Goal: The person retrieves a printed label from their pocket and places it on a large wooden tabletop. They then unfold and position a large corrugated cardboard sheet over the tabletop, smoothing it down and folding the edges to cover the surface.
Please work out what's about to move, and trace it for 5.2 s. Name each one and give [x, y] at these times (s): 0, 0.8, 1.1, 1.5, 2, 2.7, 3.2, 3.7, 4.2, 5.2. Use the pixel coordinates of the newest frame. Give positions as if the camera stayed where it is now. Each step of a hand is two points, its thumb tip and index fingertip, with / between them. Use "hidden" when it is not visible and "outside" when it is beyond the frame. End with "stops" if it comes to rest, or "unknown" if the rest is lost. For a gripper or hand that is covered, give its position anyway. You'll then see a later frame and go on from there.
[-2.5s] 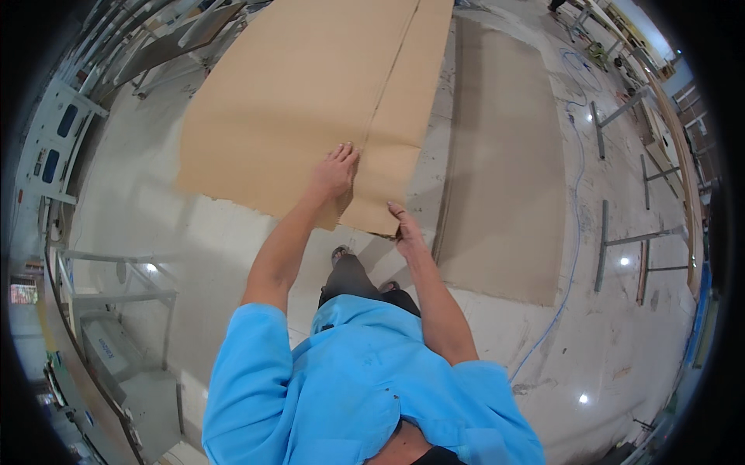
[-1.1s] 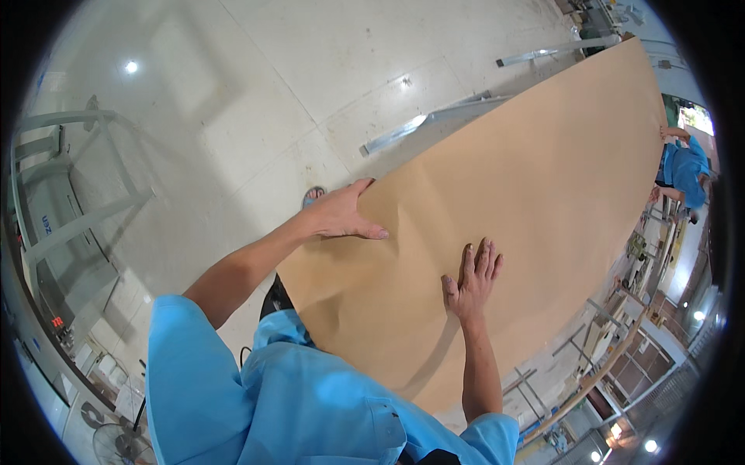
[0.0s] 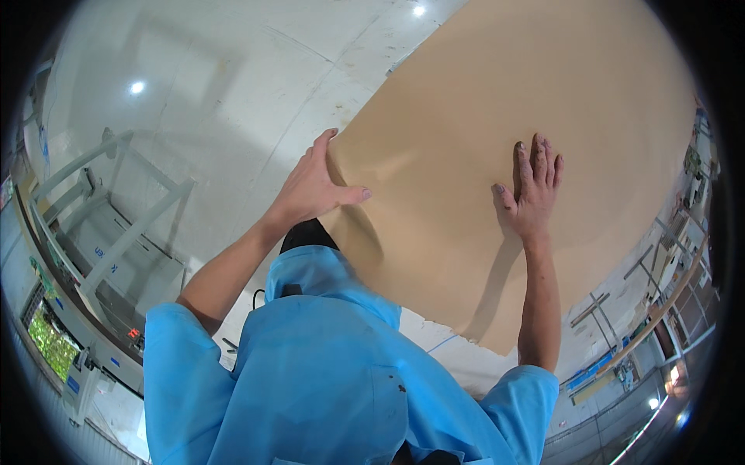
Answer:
large brown corrugated cardboard sheet: [518, 163] [478, 160] [496, 137] [517, 124] [539, 145] [580, 137] [552, 174] [542, 184] [546, 219] [581, 170]
left hand: [358, 193]/[328, 138] [316, 206]/[313, 191] [308, 210]/[315, 200] [373, 196]/[330, 136] [345, 192]/[323, 161] [391, 96]/[385, 86] [349, 70]/[346, 65] [327, 69]/[310, 67] [307, 68]/[284, 61] [259, 126]/[255, 87]
right hand: [496, 183]/[518, 144] [504, 186]/[526, 144] [502, 185]/[524, 145] [499, 180]/[522, 143] [492, 178]/[515, 142] [484, 171]/[510, 141] [564, 281]/[575, 292] [545, 308]/[534, 302] [568, 339]/[558, 323] [572, 329]/[572, 313]

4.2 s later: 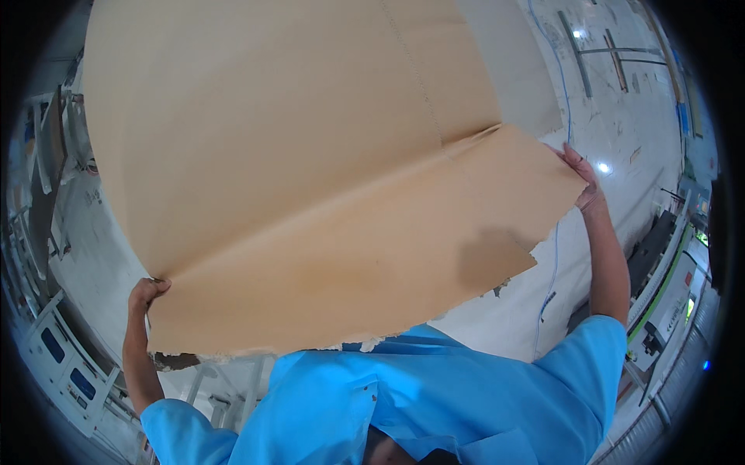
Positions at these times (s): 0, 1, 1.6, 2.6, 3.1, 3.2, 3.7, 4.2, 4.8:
large brown corrugated cardboard sheet: [309, 157] [255, 106] [243, 85] [279, 74] [299, 148] [299, 154] [314, 154] stops
left hand: [170, 284]/[167, 288] [183, 323]/[170, 311] [145, 239]/[142, 238] [71, 237]/[69, 218] [384, 274]/[393, 227] [385, 267]/[389, 223] [359, 249]/[357, 217] [332, 203]/[339, 178] [360, 195]/[378, 173]
right hand: [569, 147]/[536, 151] [556, 133]/[540, 117] [503, 65]/[513, 87] [602, 159]/[576, 142] [526, 269]/[509, 251] [497, 272]/[479, 258] [398, 226]/[385, 223] [387, 241]/[384, 230] [393, 252]/[388, 242]

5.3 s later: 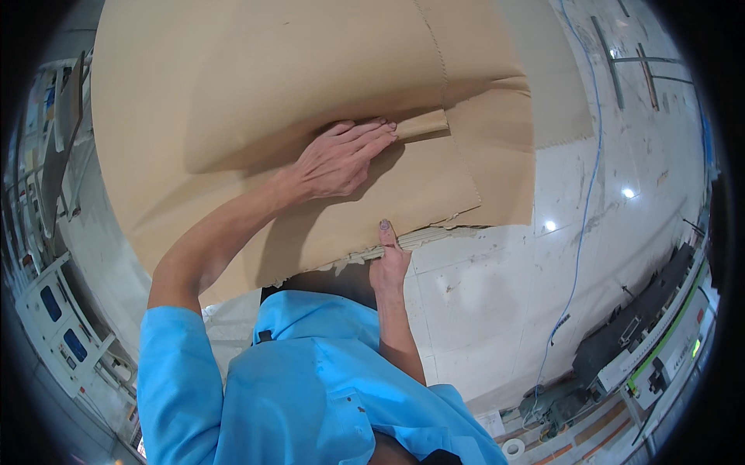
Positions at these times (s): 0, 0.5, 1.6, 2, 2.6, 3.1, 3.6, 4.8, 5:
large brown corrugated cardboard sheet: [309, 122] [299, 121] [273, 87] [216, 110] [170, 133] [191, 154] [241, 137] [251, 93] [235, 94]
left hand: [363, 166]/[390, 136] [383, 160]/[398, 133] [204, 214]/[183, 210] [152, 234]/[171, 224] [165, 230]/[179, 224] [177, 261]/[188, 258] [159, 254]/[171, 246] [161, 284]/[138, 271] [143, 284]/[131, 270]
right hand: [383, 226]/[391, 209] [382, 224]/[398, 203] [405, 208]/[403, 199] [264, 249]/[246, 226] [205, 244]/[184, 224] [204, 232]/[187, 218] [219, 208]/[218, 199] [429, 178]/[428, 163] [436, 205]/[441, 179]

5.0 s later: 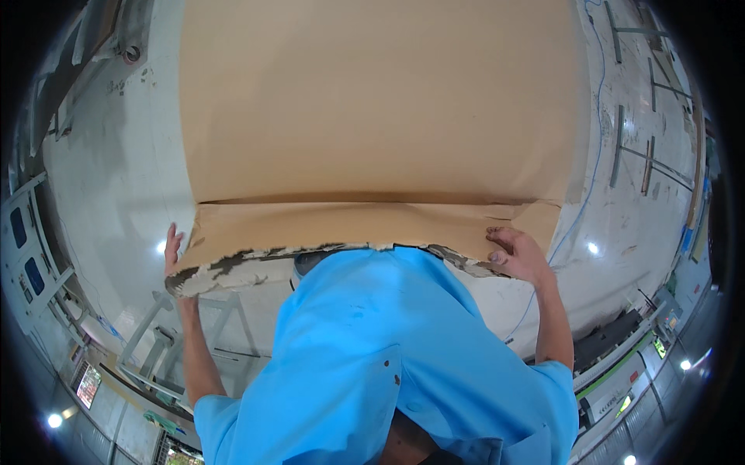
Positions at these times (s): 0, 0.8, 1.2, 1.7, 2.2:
large brown corrugated cardboard sheet: [378, 116] [384, 134] [388, 91] [387, 67] [407, 34]
left hand: [196, 255]/[177, 236] [168, 244]/[177, 226] [168, 171]/[172, 170] [180, 146]/[182, 160] [412, 71]/[425, 39]
right hand: [490, 256]/[491, 237] [483, 266]/[481, 258] [514, 168]/[533, 175] [487, 94]/[502, 107] [513, 155]/[537, 174]

